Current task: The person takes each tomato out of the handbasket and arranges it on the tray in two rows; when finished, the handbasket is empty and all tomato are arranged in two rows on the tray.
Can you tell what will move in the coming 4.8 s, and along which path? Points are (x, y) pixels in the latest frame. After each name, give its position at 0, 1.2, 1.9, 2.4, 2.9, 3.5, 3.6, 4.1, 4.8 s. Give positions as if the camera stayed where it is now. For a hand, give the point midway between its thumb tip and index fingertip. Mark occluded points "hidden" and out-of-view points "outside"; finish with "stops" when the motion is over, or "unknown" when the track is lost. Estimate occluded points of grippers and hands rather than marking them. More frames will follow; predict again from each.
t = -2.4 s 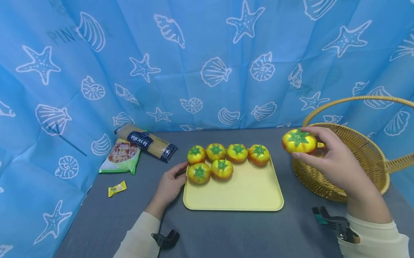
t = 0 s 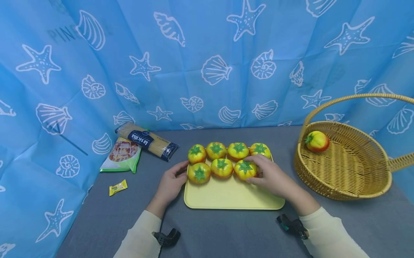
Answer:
right hand: (250, 170) (258, 159) (290, 140) (321, 128) (337, 122) (347, 112) (347, 111) (339, 110) (316, 137)

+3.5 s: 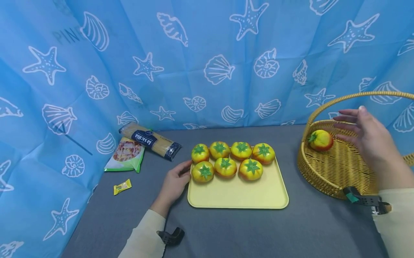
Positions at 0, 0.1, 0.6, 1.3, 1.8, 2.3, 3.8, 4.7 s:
yellow-red tomato with green stem: (321, 140) (321, 140) (321, 140) (321, 145) (322, 145) (327, 138) (301, 158) (275, 174)
right hand: (352, 111) (351, 109) (344, 108) (320, 136) (322, 139) (324, 135) (299, 156) (273, 173)

